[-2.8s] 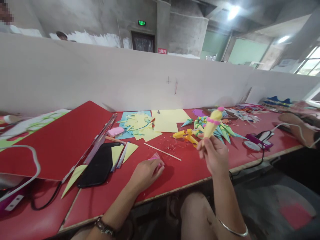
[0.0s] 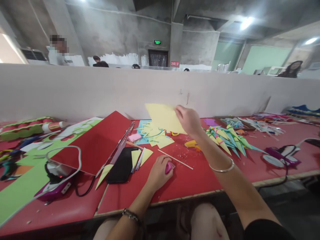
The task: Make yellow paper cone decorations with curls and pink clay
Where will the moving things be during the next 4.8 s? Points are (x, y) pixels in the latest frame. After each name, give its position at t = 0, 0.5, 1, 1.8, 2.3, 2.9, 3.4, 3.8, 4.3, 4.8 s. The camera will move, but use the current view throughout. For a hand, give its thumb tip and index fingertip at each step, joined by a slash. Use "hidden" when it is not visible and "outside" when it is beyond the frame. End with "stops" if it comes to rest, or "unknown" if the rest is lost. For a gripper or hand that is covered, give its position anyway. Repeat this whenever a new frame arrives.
yellow paper sheet: (166, 118) (187, 161) (175, 179) (158, 154) (163, 159) (168, 159) (164, 162) (164, 164) (163, 161) (161, 168)
right hand: (176, 112)/(175, 113) (213, 155)/(210, 158) (199, 162)/(195, 161) (163, 161)/(164, 142) (167, 151)/(174, 139) (170, 154)/(170, 151) (168, 157)/(166, 153) (167, 158)/(166, 154) (165, 159)/(165, 153) (166, 158)/(163, 153)

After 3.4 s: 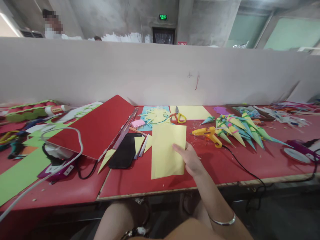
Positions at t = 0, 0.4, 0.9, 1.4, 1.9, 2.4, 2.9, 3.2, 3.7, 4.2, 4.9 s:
yellow paper sheet: (168, 151) (168, 152) (168, 149) (165, 157) (165, 156) (165, 156) (164, 161) (164, 164) (162, 167) (167, 164) (167, 164)
right hand: (173, 145)/(170, 140) (172, 146)/(170, 142) (169, 147)/(170, 140) (171, 146)/(167, 141) (173, 143)/(168, 141) (171, 144)/(168, 143) (172, 144)/(167, 143) (174, 142)/(168, 145) (173, 144)/(171, 144) (179, 140)/(173, 141) (177, 140)/(172, 141)

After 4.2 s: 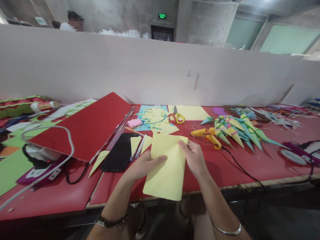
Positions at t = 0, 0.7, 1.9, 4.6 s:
yellow paper sheet: (166, 167) (165, 167) (160, 161) (153, 150)
left hand: (168, 158)/(169, 157) (168, 160)/(169, 159) (162, 154)/(162, 149) (155, 145)/(155, 143)
right hand: (179, 141)/(172, 142) (177, 142)/(171, 142) (173, 146)/(179, 160) unknown

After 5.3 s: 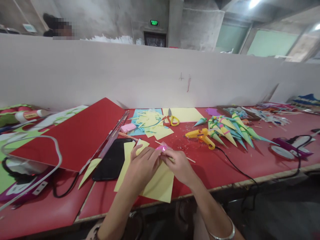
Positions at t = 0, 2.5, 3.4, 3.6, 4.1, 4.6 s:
yellow paper sheet: (151, 179) hidden (158, 176) (161, 171) (157, 179) (149, 165)
right hand: (161, 156)/(159, 161) (179, 146)/(177, 149) (167, 156)/(169, 163) (172, 153)/(172, 159) (162, 158)/(158, 159) (180, 147)/(177, 149)

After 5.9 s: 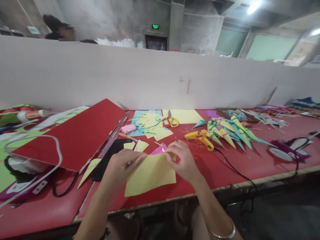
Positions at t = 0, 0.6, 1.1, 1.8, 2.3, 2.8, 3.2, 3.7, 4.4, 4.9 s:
yellow paper sheet: (151, 173) (150, 173) (150, 178) (157, 165) (151, 151) (150, 159) (153, 158) (155, 156) (151, 167) (151, 170)
left hand: (146, 156)/(145, 163) (141, 155)/(142, 158) (146, 156)/(147, 154) (126, 150)/(128, 152) (155, 153)/(155, 145) (155, 175)/(162, 156) (153, 180)/(152, 164) (144, 153)/(145, 147) (144, 141)/(143, 146) (140, 140)/(137, 151)
right hand: (166, 155)/(163, 158) (174, 156)/(173, 162) (163, 160)/(160, 163) (173, 150)/(173, 156) (163, 156)/(167, 146) (148, 185)/(156, 164) (148, 186)/(148, 164) (172, 147)/(166, 149) (166, 156)/(159, 158) (168, 150)/(162, 158)

